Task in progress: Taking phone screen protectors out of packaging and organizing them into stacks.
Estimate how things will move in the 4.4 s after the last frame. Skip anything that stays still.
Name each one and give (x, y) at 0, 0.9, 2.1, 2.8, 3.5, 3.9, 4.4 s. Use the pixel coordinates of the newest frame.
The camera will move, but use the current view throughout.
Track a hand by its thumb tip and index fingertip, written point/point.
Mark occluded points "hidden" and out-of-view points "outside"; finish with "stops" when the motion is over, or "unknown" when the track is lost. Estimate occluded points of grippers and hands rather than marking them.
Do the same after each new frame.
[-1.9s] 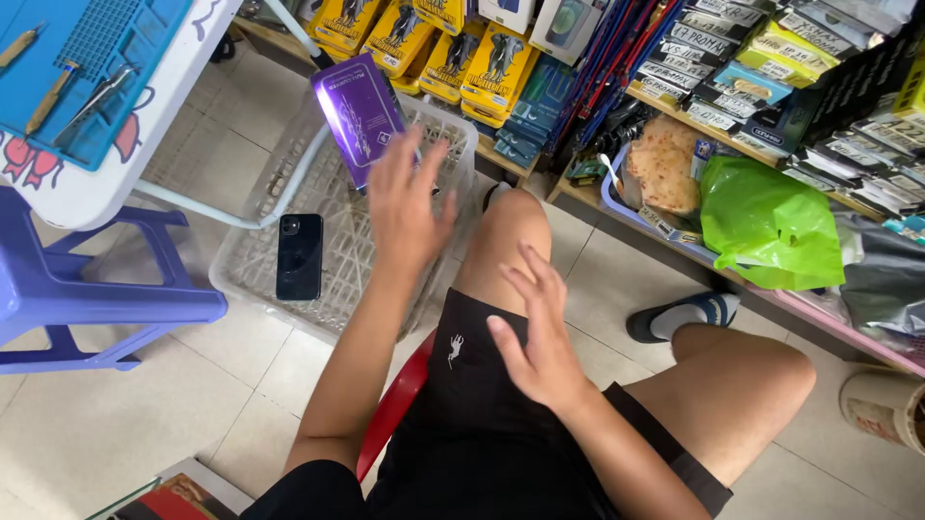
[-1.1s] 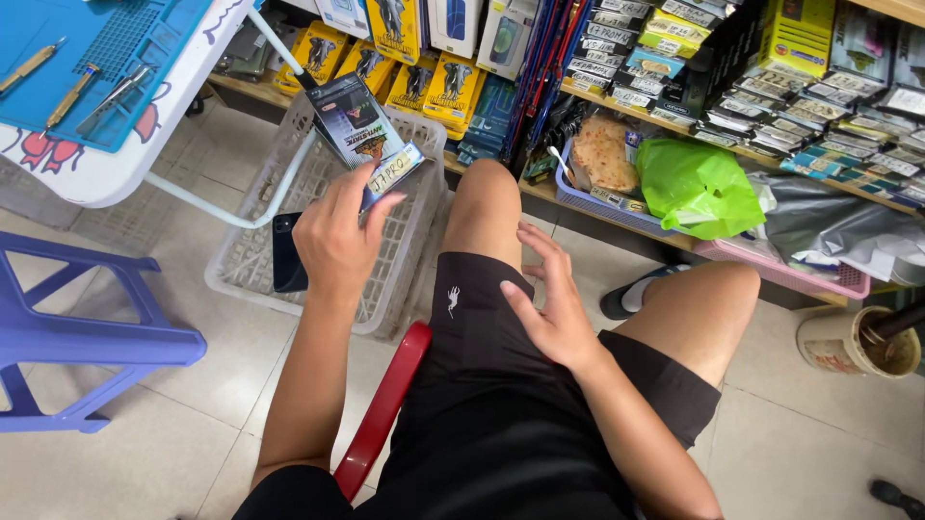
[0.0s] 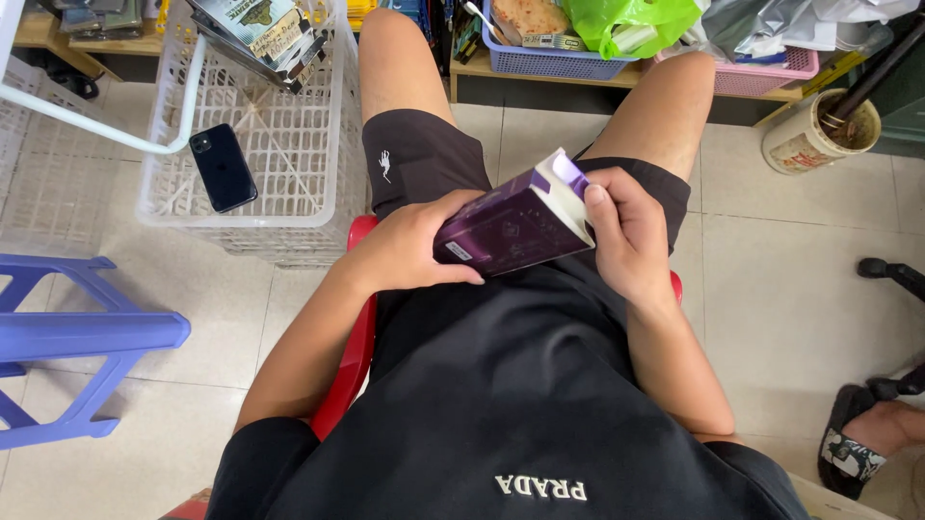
purple screen protector box: (513, 224) (493, 185) (346, 114) (356, 88) (377, 91) (365, 139) (289, 93)
stack of white sleeves: hidden hidden (545, 182) (481, 196) (454, 213) (460, 213) (466, 213)
white sleeve with black writing: hidden hidden (550, 181) (482, 195) (458, 212) (463, 213) (469, 214)
left hand: (481, 278)/(489, 196) (492, 239)/(472, 108) (293, 184)/(247, 41) (336, 149)/(288, 74) (349, 113)/(319, 86) (340, 144)/(314, 125) (271, 132)/(243, 116)
right hand: (593, 186)/(576, 191) (591, 137)/(506, 159) (579, 167)/(554, 142) (503, 179)/(497, 157) (482, 194)/(486, 159) (490, 196)/(491, 159) (499, 190)/(503, 155)

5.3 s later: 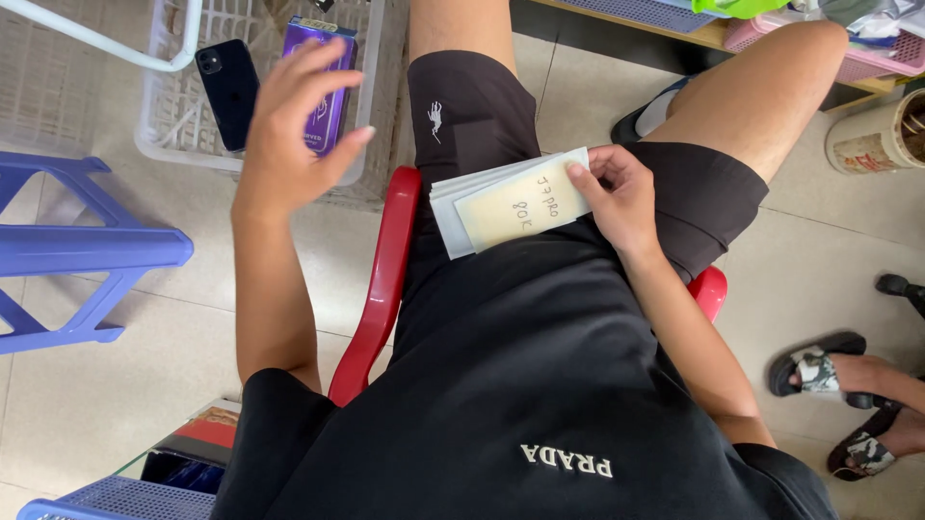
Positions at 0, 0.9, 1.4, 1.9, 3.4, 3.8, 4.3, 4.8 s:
stack of white sleeves: (499, 207) (517, 217) stops
white sleeve with black writing: (523, 202) (625, 162) (610, 147) (604, 15) outside outside outside outside
left hand: (369, 130)/(352, 74) (604, 221)/(651, 184) (590, 197)/(633, 151) (610, 52)/(645, 28) outside outside outside outside
right hand: (572, 167)/(577, 163) (685, 164)/(731, 155) (685, 117)/(711, 103) outside (589, 33)/outside (583, 19)/outside outside outside

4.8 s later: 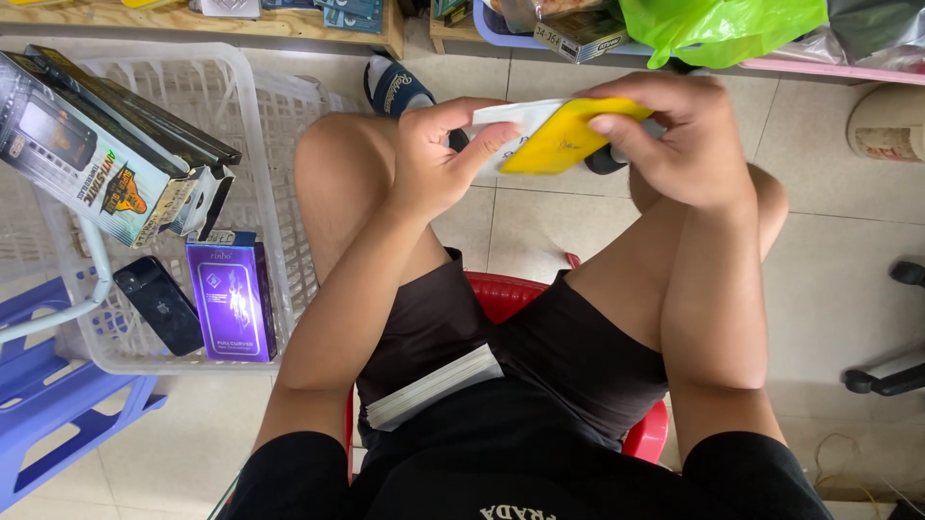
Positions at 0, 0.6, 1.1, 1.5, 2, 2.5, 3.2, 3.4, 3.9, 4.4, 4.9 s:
purple screen protector box: (231, 299) (231, 299) (231, 299) (231, 299) (231, 299) (211, 269) (208, 292) (372, 205) (541, 84) (533, 74) (525, 72)
white sleeve with black writing: (513, 121) (517, 136) (507, 150) (500, 147) (485, 142) (456, 188) (465, 270) (462, 252) (595, 131) (602, 112) (659, 70)
yellow screen protector: (571, 134) (675, 72) (613, 78) hidden hidden hidden hidden hidden hidden hidden hidden
left hand: (515, 130)/(515, 110) (520, 137)/(513, 96) (516, 128)/(514, 106) (499, 113)/(502, 95) (353, 178)/(334, 148) (262, 252)/(168, 236) (231, 303)/(161, 257) (373, 218)/(280, 173) (526, 108)/(546, 49) (508, 106)/(502, 77) (504, 108)/(481, 78)
right hand: (594, 131)/(595, 106) (769, 57)/(779, 34) (637, 65)/(702, 20) (523, 143)/(515, 91) (528, 143)/(551, 128) (491, 170)/(501, 139) (482, 264)/(479, 256) (489, 261)/(477, 265) (600, 131)/(593, 114) (608, 114)/(602, 96) (746, 53)/(790, 27)

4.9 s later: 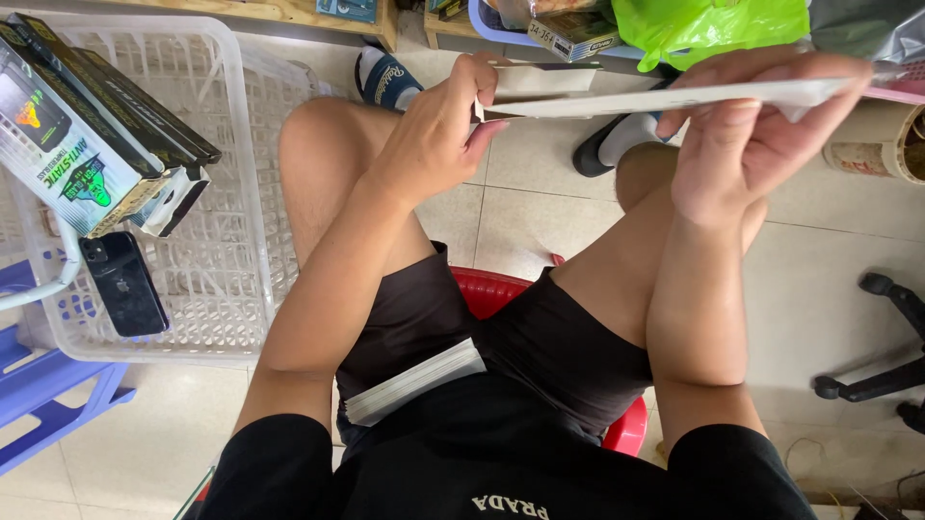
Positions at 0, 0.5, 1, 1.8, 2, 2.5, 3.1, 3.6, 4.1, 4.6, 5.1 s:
purple screen protector box: (528, 90) (529, 102) (462, 90) (206, 261) (197, 255) (201, 283) stops
stack of white sleeves: (415, 383) (415, 383) (415, 383) (384, 375) (385, 370) (382, 371) (409, 384) stops
white sleeve with black writing: (658, 101) (562, 89) hidden hidden hidden hidden hidden hidden hidden hidden hidden
white sleeve with blue writing: hidden hidden hidden hidden hidden hidden (394, 331) (530, 148) (549, 96) (515, 203) (513, 180)
left hand: (505, 122)/(484, 93) (512, 127)/(488, 91) (424, 96)/outside (177, 236)/(169, 215) (166, 252)/(146, 229) (162, 307)/(146, 295) (413, 303)/(422, 236) (496, 209)/(559, 157) (439, 148)/(483, 38) (485, 241)/(551, 179) (511, 231)/(534, 188)
right hand: (741, 93)/(784, 70) (617, 93)/(639, 71) (615, 152)/(646, 104) (424, 394)/(407, 352) (414, 378)/(403, 344) (408, 361)/(401, 348) (423, 315)/(418, 295) (608, 109)/(636, 93) (654, 68)/(656, 80) (564, 129)/(587, 131) (560, 144)/(556, 141)

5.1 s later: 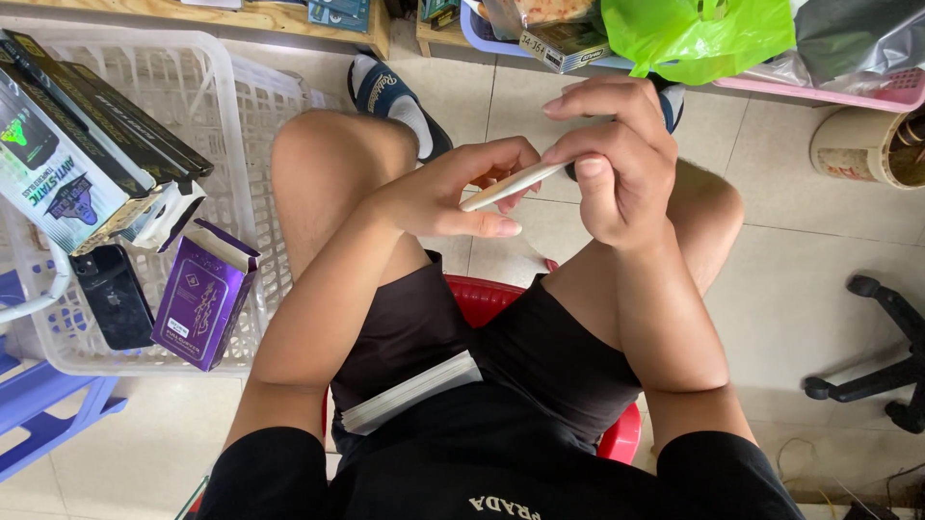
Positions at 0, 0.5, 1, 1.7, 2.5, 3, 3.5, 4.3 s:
white sleeve with blue writing: (513, 185) (509, 183) (512, 182) (525, 157) (421, 51) (432, 49) (491, 86) (519, 139)
yellow screen protector: hidden hidden (554, 158) (549, 203) (475, 124) (481, 128) (516, 166) (557, 153)
left hand: (513, 236)/(534, 192) (514, 233)/(531, 195) (515, 223)/(532, 201) (514, 213)/(557, 149) (404, 89)/(517, 83) (417, 96)/(498, 86) (468, 123)/(551, 137) (524, 141)/(535, 119)
right hand: (560, 148)/(556, 145) (557, 161)/(560, 148) (565, 151)/(567, 142) (606, 128)/(594, 132) (443, 293)/(420, 237) (458, 273)/(431, 195) (552, 187)/(519, 88) (572, 134)/(574, 123)

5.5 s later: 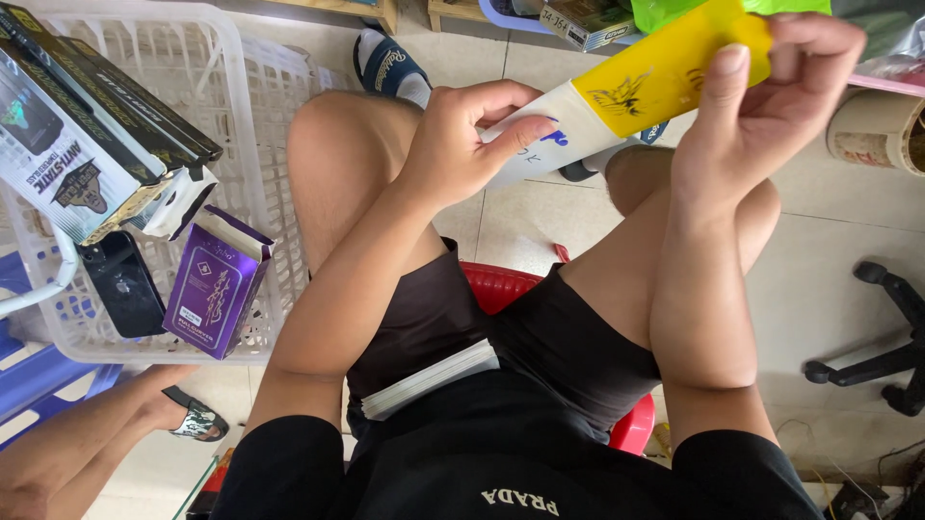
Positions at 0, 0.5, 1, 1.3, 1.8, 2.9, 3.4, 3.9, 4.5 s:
purple screen protector box: (217, 283) (217, 283) (217, 283) (229, 242) (222, 255) (519, 33) (513, 33) (533, 42) (552, 55)
white sleeve with blue writing: (549, 137) (522, 115) (500, 140) (480, 163) (482, 166) (724, 104) (709, 78) (718, 57) (667, 24)
left hand: (550, 130)/(548, 115) (519, 101)/(524, 83) (276, 226)/(250, 227) (272, 293)/(213, 234) (255, 290)/(192, 231) (558, 60)/outside (546, 67)/outside (553, 79)/outside (569, 98)/outside
right hand: (735, 46)/(789, 20) (553, 127)/(564, 94) (530, 134)/(561, 119) (517, 157)/(540, 140) (524, 166)/(548, 143) (783, 134)/(858, 112) (739, 100)/(822, 81) (717, 129)/(841, 37) (654, 186)/(781, 49)

